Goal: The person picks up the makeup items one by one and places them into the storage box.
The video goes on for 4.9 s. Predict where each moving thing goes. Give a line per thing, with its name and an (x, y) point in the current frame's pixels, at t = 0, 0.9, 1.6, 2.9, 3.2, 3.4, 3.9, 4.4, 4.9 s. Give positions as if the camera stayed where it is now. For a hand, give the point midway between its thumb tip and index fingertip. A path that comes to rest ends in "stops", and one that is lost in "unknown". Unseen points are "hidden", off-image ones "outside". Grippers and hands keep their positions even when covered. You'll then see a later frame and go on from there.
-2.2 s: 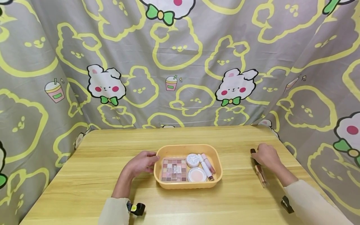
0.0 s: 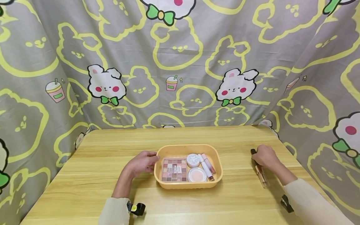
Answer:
black lipstick tube: (255, 157) (253, 152) (249, 151) (236, 148) (233, 146) (229, 146) (220, 147) (213, 149) (205, 153)
right hand: (260, 159) (257, 155) (251, 154) (237, 147) (232, 146) (229, 146) (220, 147) (212, 150) (204, 155)

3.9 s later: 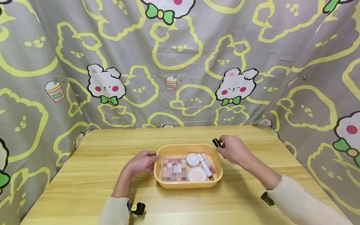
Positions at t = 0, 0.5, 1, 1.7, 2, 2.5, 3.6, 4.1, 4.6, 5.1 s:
black lipstick tube: (219, 146) (212, 148) (204, 153) (198, 158) (195, 160) (192, 162) (189, 164) stops
right hand: (219, 147) (212, 149) (204, 155) (197, 161) (195, 163) (192, 165) (188, 168) stops

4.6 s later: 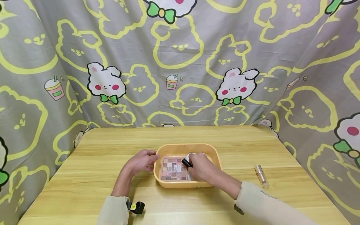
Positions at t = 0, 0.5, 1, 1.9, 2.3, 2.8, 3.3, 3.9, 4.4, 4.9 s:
right hand: (189, 168) (189, 168) (188, 168) (188, 167) (188, 166) (191, 162) (195, 159) (200, 156) (208, 154) (218, 152)

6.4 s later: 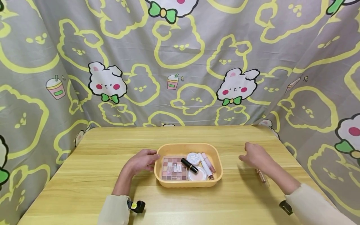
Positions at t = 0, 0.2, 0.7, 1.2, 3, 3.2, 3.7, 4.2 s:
gold and clear lipstick tube: (262, 177) (262, 177) (262, 177) (262, 177) hidden (261, 175) (260, 175) (256, 171)
right hand: (245, 155) (249, 157) (255, 164) (261, 171) unknown

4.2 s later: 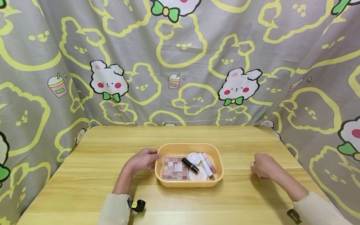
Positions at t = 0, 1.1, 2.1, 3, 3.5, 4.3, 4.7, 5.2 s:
gold and clear lipstick tube: (259, 172) (247, 160) (233, 150) (218, 148) (210, 149) (197, 156) (190, 160) (187, 164)
right hand: (258, 170) (248, 161) (234, 152) (219, 149) (211, 151) (197, 158) (189, 161) (187, 167)

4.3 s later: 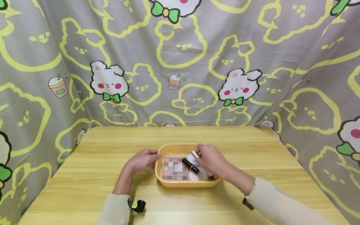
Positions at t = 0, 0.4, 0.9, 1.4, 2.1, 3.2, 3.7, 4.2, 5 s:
gold and clear lipstick tube: (197, 156) (191, 160) (187, 164) (187, 166) (187, 168) (187, 170) (187, 169) (187, 169) (191, 171)
right hand: (197, 158) (190, 162) (187, 167) (187, 169) (186, 170) (187, 169) (189, 170) (189, 171) (194, 155)

